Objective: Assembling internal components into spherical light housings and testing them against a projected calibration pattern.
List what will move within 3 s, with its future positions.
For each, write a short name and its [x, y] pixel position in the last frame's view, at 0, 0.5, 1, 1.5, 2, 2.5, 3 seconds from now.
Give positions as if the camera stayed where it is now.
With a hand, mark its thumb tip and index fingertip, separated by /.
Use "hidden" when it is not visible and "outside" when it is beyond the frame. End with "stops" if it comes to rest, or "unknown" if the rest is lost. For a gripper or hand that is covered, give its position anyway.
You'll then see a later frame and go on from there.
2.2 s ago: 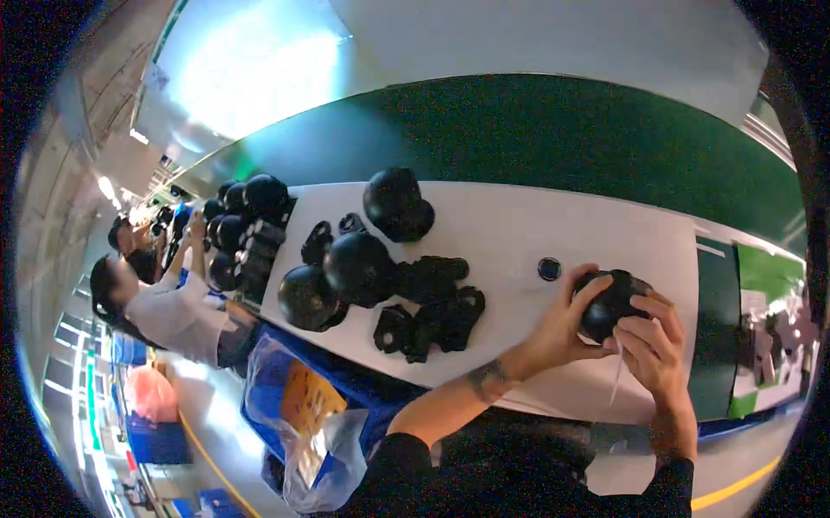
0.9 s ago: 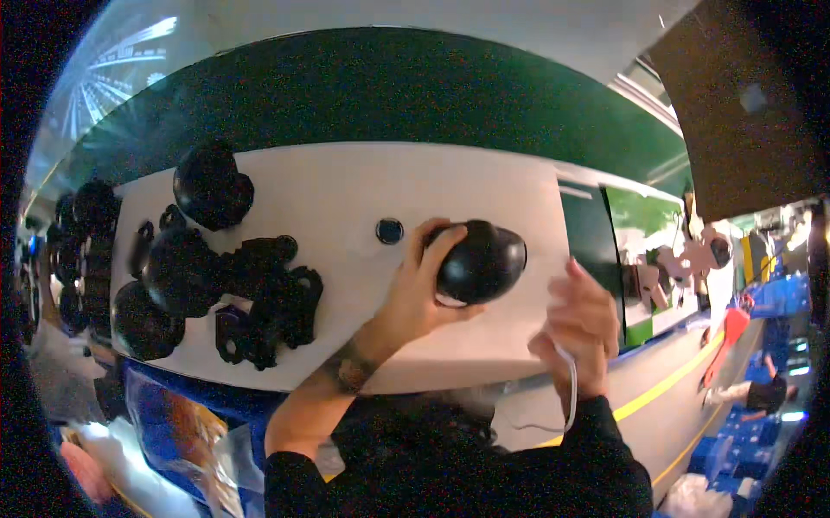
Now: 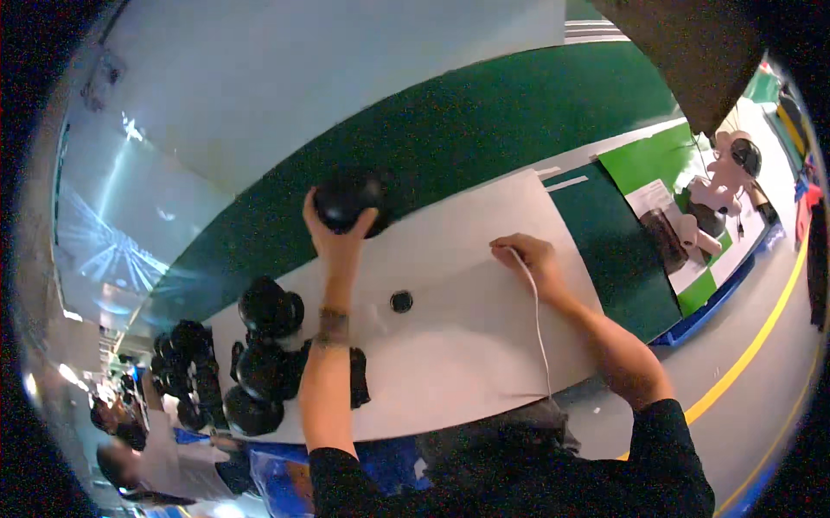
black spherical projector housing: [350, 201] [325, 192] [294, 206] [270, 222] [259, 247] stops
black spherical projector housing: [270, 308] [270, 308] [270, 308] [270, 308] [267, 313] [260, 294] [481, 320]
white power cable: [537, 315] [525, 316] [526, 315] [522, 319] [531, 314] [532, 314] [560, 343]
left hand: [372, 211]/[313, 188] [337, 203]/[288, 195] [312, 215]/[270, 206] [295, 229]/[253, 225] [259, 292]/[223, 287] [261, 291]/[226, 273] [472, 360]/[481, 297]
right hand: [497, 252]/[496, 246] [484, 256]/[483, 253] [481, 257]/[481, 252] [476, 262]/[474, 255] [487, 258]/[486, 251] [488, 251]/[485, 246] [519, 286]/[503, 274]

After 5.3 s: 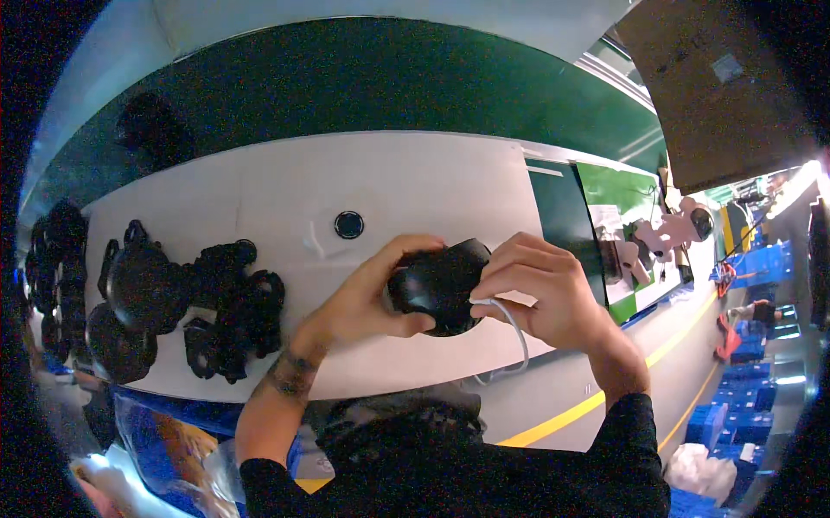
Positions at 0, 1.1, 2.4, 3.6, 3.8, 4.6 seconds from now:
black spherical projector housing: [440, 287] [441, 258] [412, 235] [435, 227] [432, 228] [426, 227]
white power cable: [523, 339] [486, 310] stops
left hand: [429, 328]/[440, 250] [365, 250]/[353, 210] [356, 323]/[348, 300] [340, 267]/[329, 229] [346, 251]/[345, 215] [424, 239]/[376, 194]
right hand: [480, 314]/[483, 295] [441, 314]/[482, 216] [419, 278]/[449, 201] [435, 267]/[475, 192] [435, 266]/[472, 195] [431, 270]/[464, 196]

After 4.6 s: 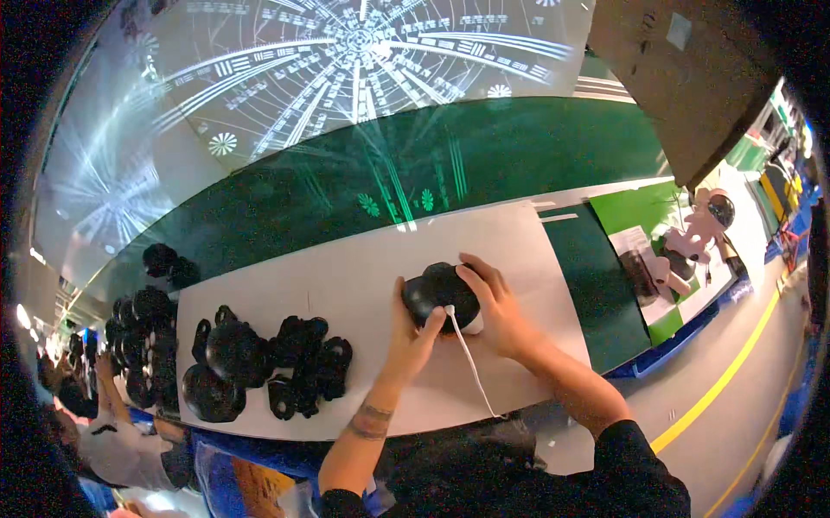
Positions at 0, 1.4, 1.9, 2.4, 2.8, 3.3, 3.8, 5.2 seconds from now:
left hand: [438, 308]/[401, 278] [399, 290]/[391, 267] [425, 294]/[415, 275] [400, 292]/[394, 271] [414, 296]/[400, 271] [425, 296]/[413, 275] [419, 295]/[412, 275] [417, 301]/[406, 274]
right hand: [453, 333]/[461, 267] [482, 301]/[487, 256] [463, 315]/[473, 250] [464, 313]/[475, 251] [478, 246]/[466, 238] [439, 255]/[435, 260] [442, 256]/[434, 262] [434, 258]/[420, 254]

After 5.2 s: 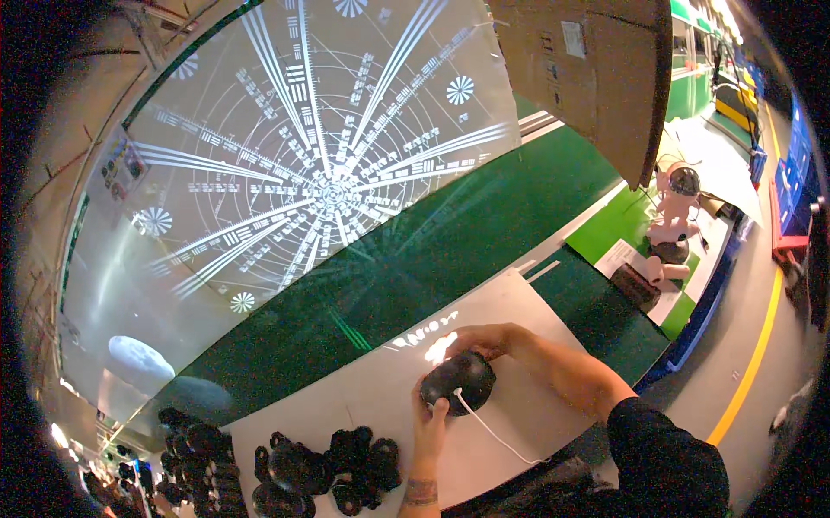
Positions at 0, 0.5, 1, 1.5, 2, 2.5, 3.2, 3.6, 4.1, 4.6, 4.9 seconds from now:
left hand: [442, 398]/[429, 377] [441, 400]/[428, 379] [443, 399]/[428, 377] [444, 397]/[428, 377] [443, 400]/[426, 379] [439, 402]/[426, 382] [442, 402]/[426, 381] [445, 402]/[428, 380] [417, 402]/[408, 381] [383, 405]/[387, 389] [386, 403]/[388, 389]
right hand: [448, 356]/[436, 355] [446, 362]/[431, 363] [446, 355]/[434, 360] [451, 360]/[435, 365] [446, 361]/[430, 362] [446, 355]/[428, 356] [444, 363]/[426, 361] [446, 364]/[428, 362] [466, 322]/[455, 314] [502, 333]/[495, 328] [501, 335]/[496, 330]

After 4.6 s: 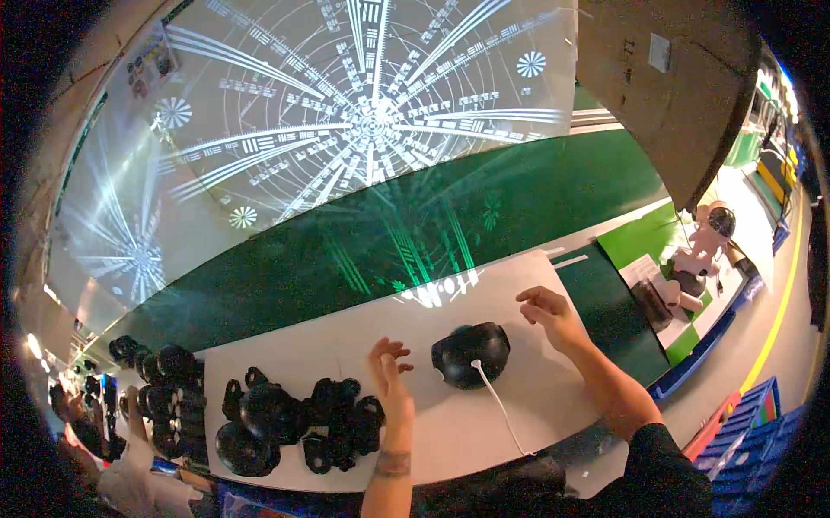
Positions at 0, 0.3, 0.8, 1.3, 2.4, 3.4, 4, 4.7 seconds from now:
black spherical projector housing: [471, 355] [471, 355] [471, 355] [471, 355] [471, 355] [464, 373] [463, 369] [460, 376]
left hand: [383, 355]/[389, 339] [386, 354]/[389, 338] [387, 354]/[392, 338] [387, 354]/[392, 338] [413, 354]/[410, 337] [456, 391]/[427, 352] [446, 382]/[423, 346] [444, 389]/[418, 351]
right hand: [523, 309]/[517, 302] [523, 310]/[518, 304] [521, 313]/[516, 306] [520, 313]/[516, 308] [515, 315]/[510, 308] [482, 374]/[473, 335] [458, 339]/[447, 333] [458, 341]/[445, 338]

